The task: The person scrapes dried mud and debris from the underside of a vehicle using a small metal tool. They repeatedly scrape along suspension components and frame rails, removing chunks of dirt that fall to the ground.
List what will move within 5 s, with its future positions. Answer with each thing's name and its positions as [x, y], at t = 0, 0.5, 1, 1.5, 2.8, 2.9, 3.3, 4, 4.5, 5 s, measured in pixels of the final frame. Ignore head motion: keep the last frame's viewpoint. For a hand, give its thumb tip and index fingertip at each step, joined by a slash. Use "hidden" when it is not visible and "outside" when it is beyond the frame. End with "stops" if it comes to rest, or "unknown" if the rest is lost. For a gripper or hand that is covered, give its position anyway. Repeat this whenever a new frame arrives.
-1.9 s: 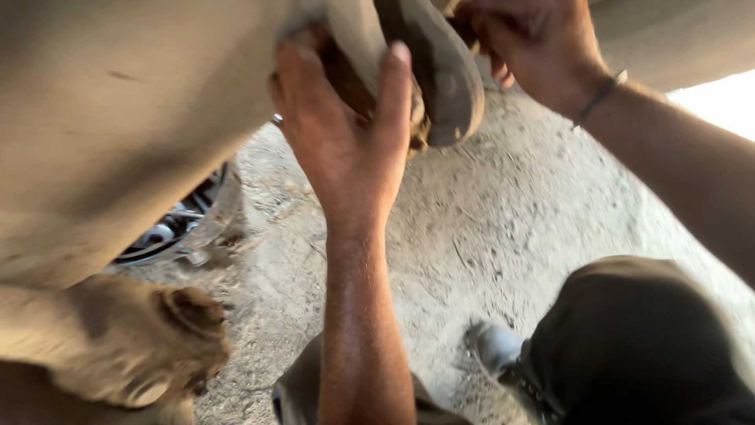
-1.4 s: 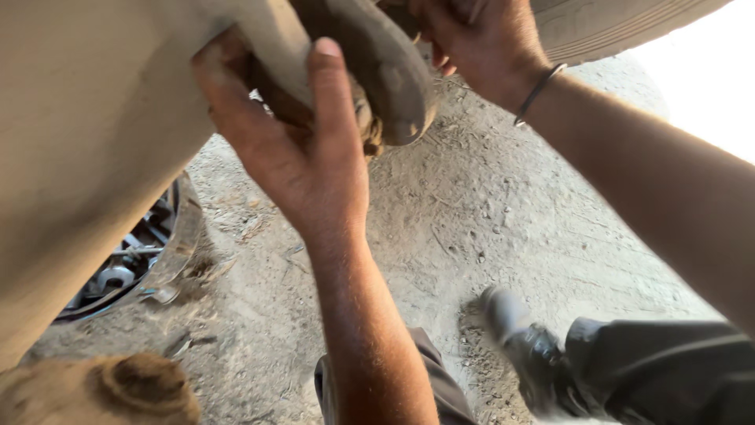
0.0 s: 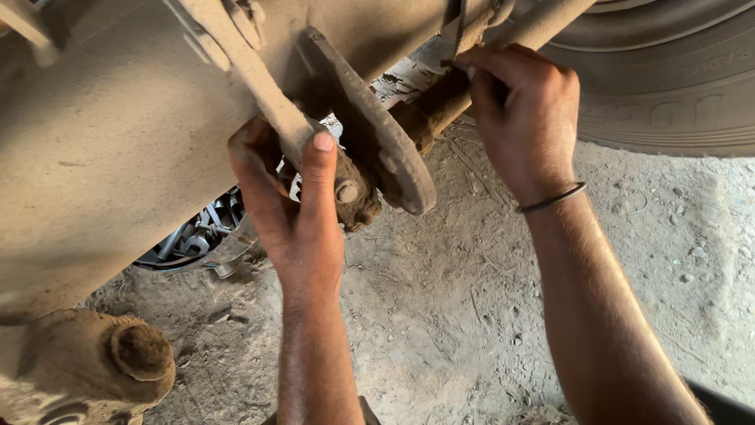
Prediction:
small thin scraping tool: [449, 64] [410, 95] [467, 75] hidden [438, 139] [441, 118] [436, 121] [429, 126] [424, 113] [418, 99]
right hand: [466, 85]/[449, 75] [454, 100]/[437, 84] [477, 104]/[467, 86] [474, 97]/[459, 76] [465, 115]/[461, 98] [463, 115]/[459, 102] [470, 121]/[469, 107] [466, 132]/[461, 120] [481, 85]/[470, 66] [449, 131]/[437, 111]

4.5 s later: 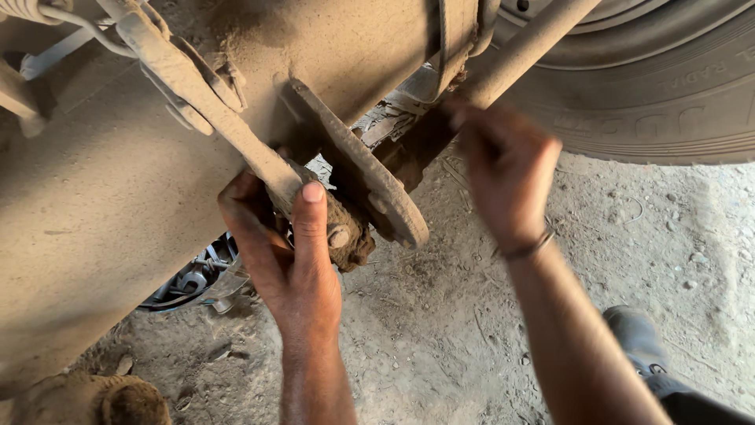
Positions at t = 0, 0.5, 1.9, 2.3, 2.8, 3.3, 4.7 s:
small thin scraping tool: [410, 151] [403, 139] [415, 168] [414, 176] [433, 183] [449, 188] [458, 149]
left hand: [308, 186]/[264, 163] [307, 184]/[261, 162] [307, 189]/[235, 163] [306, 188]/[245, 160] [308, 187]/[252, 166] [310, 187]/[257, 168] [308, 189]/[253, 163]
right hand: [463, 121]/[451, 104] [436, 168]/[422, 150] [442, 175]/[437, 156] [423, 196]/[417, 184] [414, 251]/[410, 249] [449, 199]/[450, 180] [474, 159]/[470, 149]

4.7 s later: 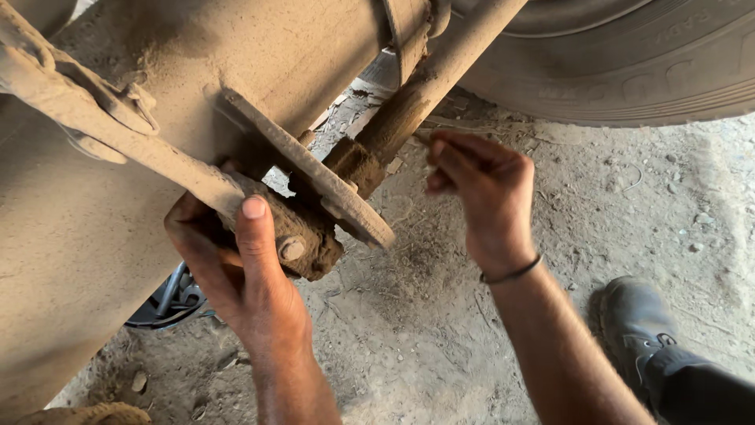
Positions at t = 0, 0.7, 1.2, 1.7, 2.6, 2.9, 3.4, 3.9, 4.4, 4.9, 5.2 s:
small thin scraping tool: [422, 139] [415, 147] [385, 174] [369, 156] [366, 149] [393, 134] [403, 132] [407, 138] [411, 144] [390, 166] [394, 161]
left hand: [253, 203]/[203, 181] [254, 202]/[202, 183] [253, 200]/[182, 182] [256, 202]/[200, 180] [254, 199]/[213, 179] [255, 201]/[214, 184] [255, 198]/[214, 182] [254, 197]/[209, 181] [252, 204]/[198, 181] [249, 202]/[185, 179] [249, 204]/[195, 180]
right hand: [440, 148]/[435, 138] [429, 158]/[421, 148] [409, 178]/[398, 167] [388, 154]/[375, 150] [387, 145]/[373, 143] [404, 136]/[394, 131] [429, 119]/[418, 111] [433, 142]/[422, 133] [433, 147]/[422, 135] [427, 150]/[411, 149] [434, 146]/[421, 141]

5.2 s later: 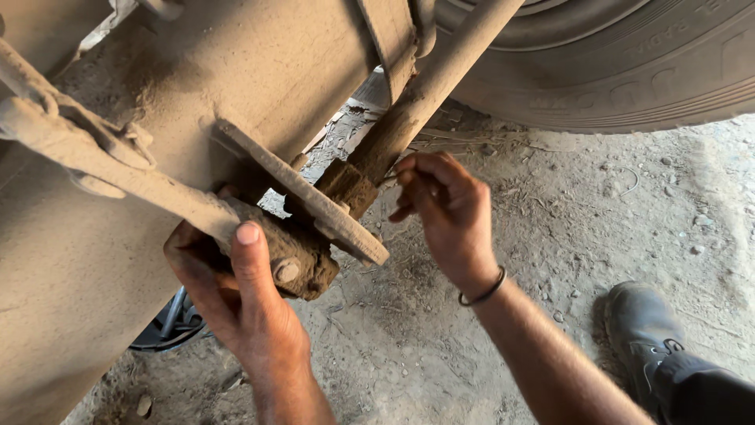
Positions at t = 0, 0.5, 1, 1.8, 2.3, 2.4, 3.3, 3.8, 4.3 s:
small thin scraping tool: [388, 177] [396, 169] [414, 161] [414, 143] [409, 160] [369, 162] [396, 179] [419, 71] [373, 115]
left hand: [246, 227]/[194, 205] [244, 226]/[202, 211] [244, 227]/[197, 210] [242, 228]/[203, 214] [248, 226]/[205, 210] [250, 226]/[209, 211] [268, 217]/[218, 201] [262, 221]/[213, 195] [239, 218]/[199, 193]
right hand: [427, 162]/[414, 157] [414, 169]/[403, 161] [421, 161]/[412, 152] [418, 169]/[408, 161] [430, 152]/[419, 140] [414, 155]/[404, 142] [415, 197]/[401, 182] [437, 65]/[419, 61] [379, 109]/[368, 116]

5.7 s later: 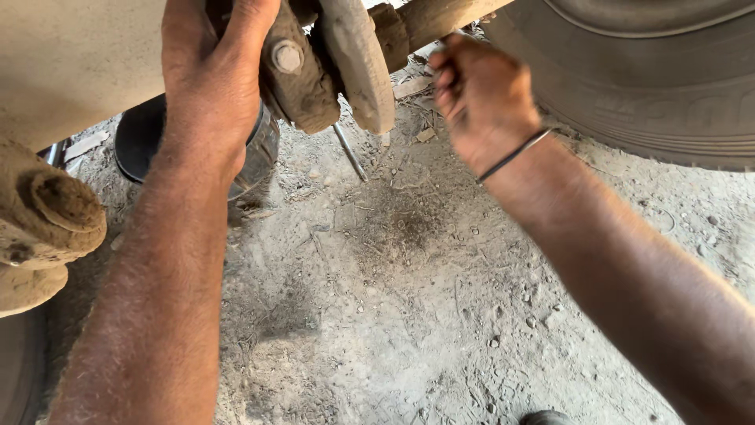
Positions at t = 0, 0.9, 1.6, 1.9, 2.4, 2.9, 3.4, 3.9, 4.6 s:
small thin scraping tool: [448, 40] [455, 21] [416, 64] [414, 63] [426, 58] [409, 64] [411, 83] [409, 67] [406, 42]
right hand: [445, 52]/[430, 47] [474, 34]/[458, 29] [450, 55]/[440, 60] [445, 60]/[434, 61] [443, 67]/[431, 66] [428, 65]/[413, 58] [439, 77]/[424, 80] outside [438, 54]/[417, 37]

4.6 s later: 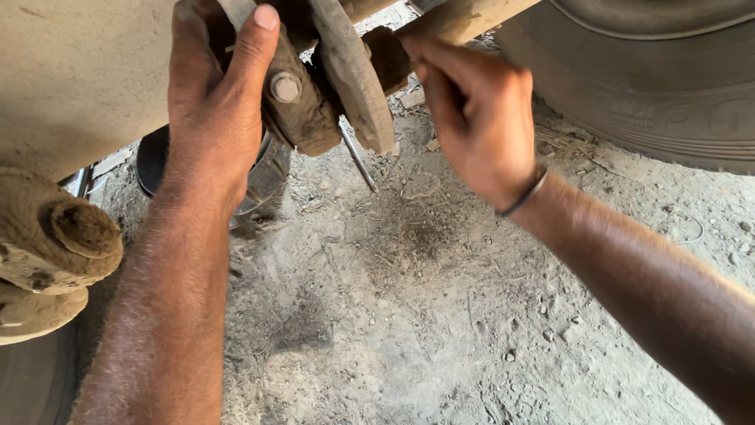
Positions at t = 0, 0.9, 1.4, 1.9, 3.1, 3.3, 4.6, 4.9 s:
small thin scraping tool: [408, 59] [423, 21] [413, 44] [395, 38] [409, 58] [411, 61] [420, 92] [408, 75]
left hand: [266, 19]/outside [265, 25]/[246, 3] [267, 27]/outside [264, 25]/[245, 4] [262, 28]/outside [259, 27]/outside [259, 23]/[230, 7] [256, 22]/[231, 2]
right hand: [441, 70]/[419, 54] [450, 36]/[422, 22] [441, 39]/[425, 35] [394, 22]/[393, 34] [420, 46]/[406, 49] [445, 43]/[429, 38] [446, 74]/[433, 77] [440, 74]/[429, 77]

